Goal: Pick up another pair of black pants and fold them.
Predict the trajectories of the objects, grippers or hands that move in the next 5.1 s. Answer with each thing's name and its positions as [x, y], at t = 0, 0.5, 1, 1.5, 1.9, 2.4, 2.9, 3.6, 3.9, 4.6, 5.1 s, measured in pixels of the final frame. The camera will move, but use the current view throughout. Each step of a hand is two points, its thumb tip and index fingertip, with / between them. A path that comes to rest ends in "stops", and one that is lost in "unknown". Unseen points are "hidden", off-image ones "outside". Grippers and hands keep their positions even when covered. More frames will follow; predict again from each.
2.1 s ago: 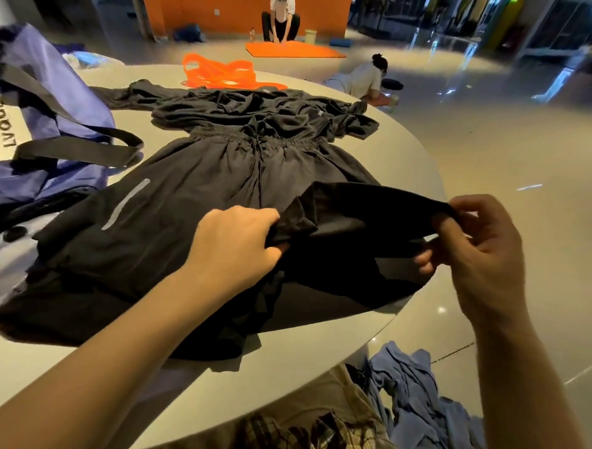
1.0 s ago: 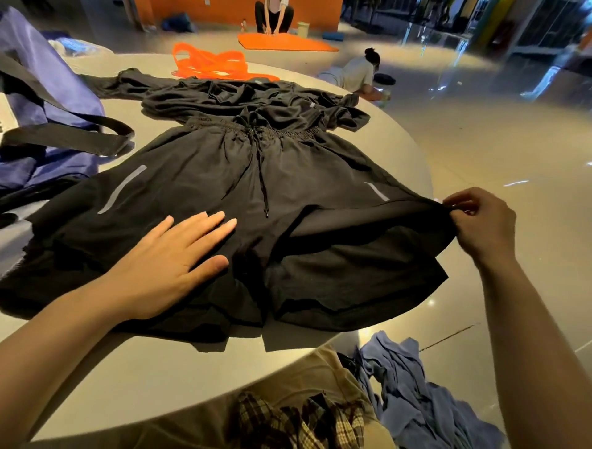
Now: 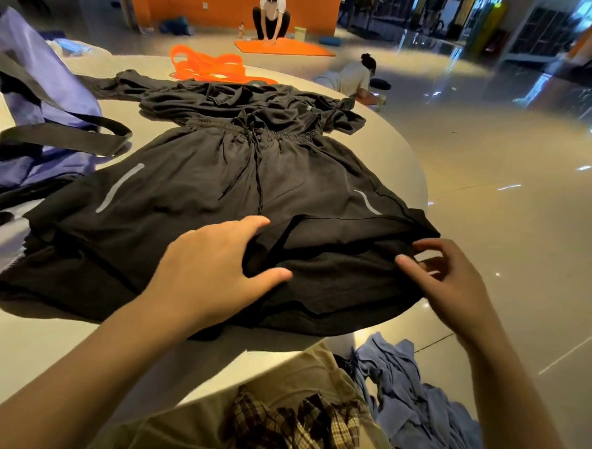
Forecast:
black shorts with reflective stripes: [242, 215] [241, 235] [243, 246] [228, 249] [240, 243] [235, 234] [237, 212] [140, 189] [224, 209] [221, 209] [212, 223]
left hand: [292, 264]/[276, 212] [263, 333]/[278, 320] [230, 391]/[270, 320] [195, 370]/[222, 297] [118, 289]/[122, 258] [54, 234]/[30, 223] [95, 234]/[79, 223] outside [233, 123]/[227, 122] [228, 228]/[229, 221] [223, 320]/[224, 284]
right hand: [400, 257]/[409, 244] [401, 267]/[383, 242] [290, 281]/[284, 244] [228, 322]/[227, 264] [263, 269]/[270, 229] [237, 199]/[250, 193] [145, 138]/[160, 137] [130, 62]/[130, 64] [224, 102]/[231, 92] [276, 201]/[278, 161] [290, 199]/[300, 170]

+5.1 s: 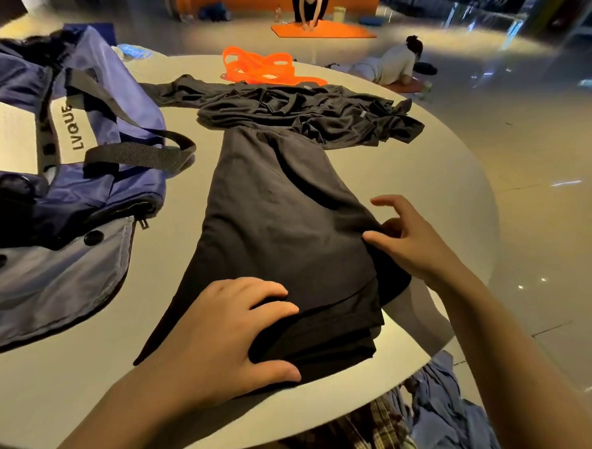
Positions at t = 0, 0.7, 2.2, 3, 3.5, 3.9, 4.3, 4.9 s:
black shorts with reflective stripes: [282, 255] [277, 273] [288, 279] [288, 264] [291, 247] [297, 242] [291, 245] [280, 245]
left hand: [305, 366]/[296, 318] [262, 331]/[268, 319] [305, 373]/[304, 352] [303, 160]/[300, 146] [310, 178]/[310, 155] [271, 150]/[274, 138] [266, 172]/[272, 148] [296, 148]/[303, 137]
right hand: [357, 229]/[366, 196] [369, 258]/[378, 220] [395, 277]/[374, 241] [322, 245]/[327, 211] [333, 230]/[326, 201] [303, 135]/[317, 149] [302, 151]/[308, 149] [310, 153]/[314, 151]

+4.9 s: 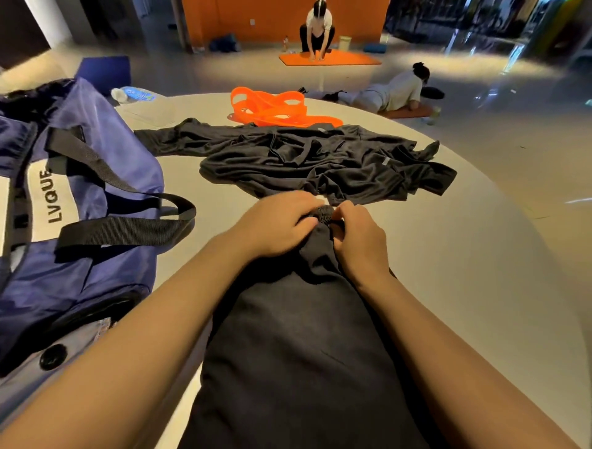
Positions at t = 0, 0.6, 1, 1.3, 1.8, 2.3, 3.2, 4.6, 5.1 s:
black shorts with reflective stripes: [296, 338] [323, 386] [333, 407] [323, 403] [316, 373] [328, 385] outside [307, 278] [314, 297]
left hand: [316, 217]/[323, 200] [321, 230]/[328, 211] [343, 230]/[331, 210] [357, 273]/[336, 215] [343, 244]/[331, 204] outside/[340, 376] outside [294, 255]/[298, 223] [296, 283]/[288, 232]
right hand: [332, 219]/[336, 216] [438, 386]/[446, 347] [532, 412]/[542, 425] [498, 440]/[496, 410] [392, 365]/[398, 303] [388, 386]/[378, 333] outside [309, 232]/[309, 223] [321, 259]/[317, 224]

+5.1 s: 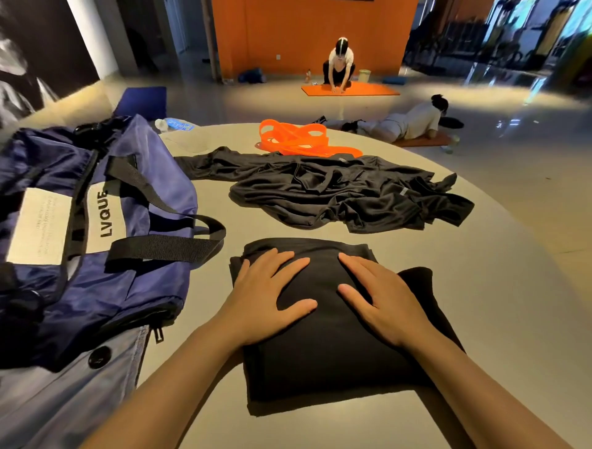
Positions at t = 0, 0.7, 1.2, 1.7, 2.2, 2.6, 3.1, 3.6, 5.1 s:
black shorts with reflective stripes: [333, 319] [359, 399] [356, 366] [428, 350] [409, 386] [418, 381] [410, 371] [441, 387] [487, 367]
left hand: [317, 304]/[309, 255] outside/[358, 445] outside/[336, 398] [360, 289]/[371, 268] [343, 297]/[330, 288] [307, 312]/[308, 311] [334, 286]/[328, 290] [383, 323]/[409, 286] [503, 390]/[485, 312]
right hand: [340, 283]/[337, 249] [379, 361]/[371, 308] outside/[380, 386] [507, 333]/[496, 334] [466, 345]/[468, 319] outside/[339, 378] outside/[346, 359] outside/[411, 406] [498, 327]/[492, 301]

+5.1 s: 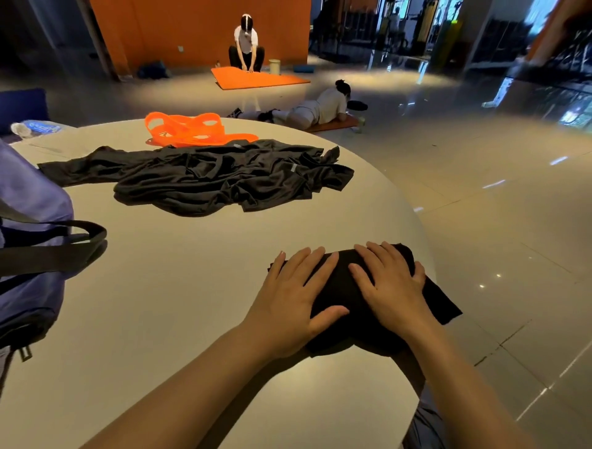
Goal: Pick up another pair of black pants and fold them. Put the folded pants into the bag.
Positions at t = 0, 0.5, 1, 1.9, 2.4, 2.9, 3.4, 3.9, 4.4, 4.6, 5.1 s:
black shorts with reflective stripes: [356, 296] [360, 279] [360, 279] [360, 279] [360, 279] [360, 279] [360, 279] [360, 279] [360, 279] [360, 279] [367, 293]
blue-purple duffel bag: [26, 255] [26, 255] outside [37, 336] [87, 374] [90, 354] [26, 353] [94, 337] [66, 350] [101, 316] [101, 316]
left hand: [346, 305]/[338, 250] [227, 284]/[232, 240] outside outside/[131, 419] [7, 336]/outside outside outside outside outside [59, 235]/[82, 207] [339, 288]/[351, 236]
right hand: [354, 261]/[354, 243] [252, 230]/[231, 216] outside/[1, 293] [185, 434]/[162, 383] [124, 336]/[138, 262] [118, 243]/[84, 189] [133, 190]/[104, 154] [190, 240]/[174, 224] [153, 212]/[164, 173] [249, 193]/[259, 179] [351, 293]/[333, 270]

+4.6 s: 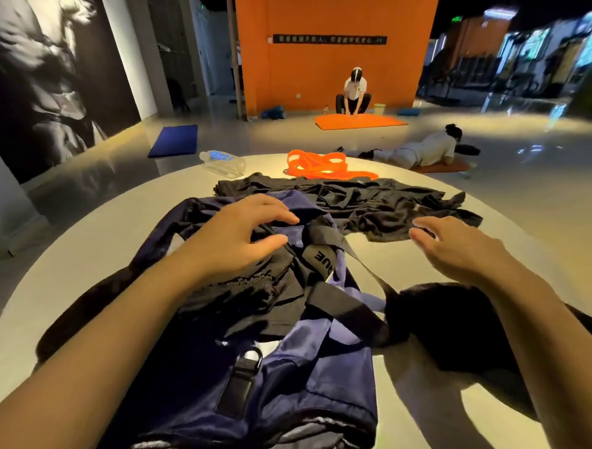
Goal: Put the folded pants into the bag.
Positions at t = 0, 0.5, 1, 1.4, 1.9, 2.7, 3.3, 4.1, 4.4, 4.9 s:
black shorts with reflective stripes: [467, 329] [588, 358] outside outside [551, 351] [304, 292] [336, 305] [272, 327] [266, 315] [243, 283]
blue-purple duffel bag: [254, 319] [254, 319] [254, 319] [254, 319] [254, 319] [252, 315] [299, 327] [273, 323] [259, 324] [252, 314]
left hand: [287, 235]/[300, 219] [497, 333]/[509, 285] [565, 447]/[549, 336] outside [394, 300]/[377, 285] [205, 259]/[221, 227] [231, 250]/[238, 207] [200, 277]/[208, 216] [180, 278]/[192, 219] [187, 254]/[202, 199]
right hand: [407, 227]/[410, 216] [512, 343]/[483, 314] outside outside [475, 314]/[483, 235] [291, 273]/[278, 256] [303, 262]/[300, 239] [207, 301]/[256, 290] [248, 276]/[267, 276] [215, 309]/[219, 254]

